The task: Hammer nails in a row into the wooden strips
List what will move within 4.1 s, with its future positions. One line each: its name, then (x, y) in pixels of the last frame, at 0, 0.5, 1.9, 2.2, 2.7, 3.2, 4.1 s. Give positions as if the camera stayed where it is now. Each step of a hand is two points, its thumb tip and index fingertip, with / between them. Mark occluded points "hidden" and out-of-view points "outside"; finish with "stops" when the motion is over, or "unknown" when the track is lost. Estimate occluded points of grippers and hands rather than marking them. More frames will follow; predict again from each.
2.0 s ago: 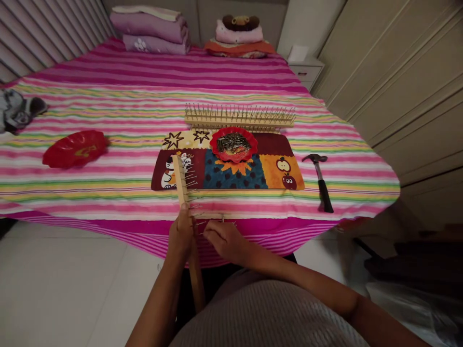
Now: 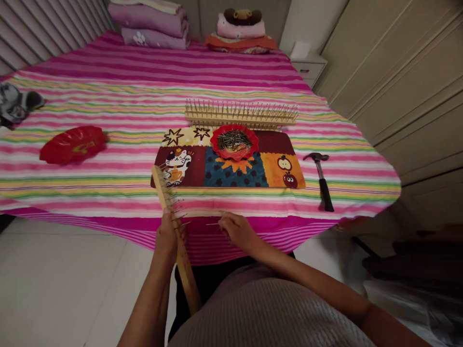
wooden strip partly studded with nails: (176, 238) (195, 232) (184, 235) (195, 233) (196, 233) (195, 234) (193, 238)
thin metal nail: (213, 224) (206, 218) (210, 218) (204, 218) stops
left hand: (170, 205)/(179, 222) (193, 201)/(202, 221) (179, 204)/(189, 224) (196, 203)/(202, 223) (197, 204)/(199, 226) stops
right hand: (219, 218)/(224, 229) (208, 224)/(211, 232) (214, 221)/(214, 224) (204, 226)/(208, 235) (210, 224)/(216, 236) (209, 226)/(216, 237) (209, 222)/(208, 223)

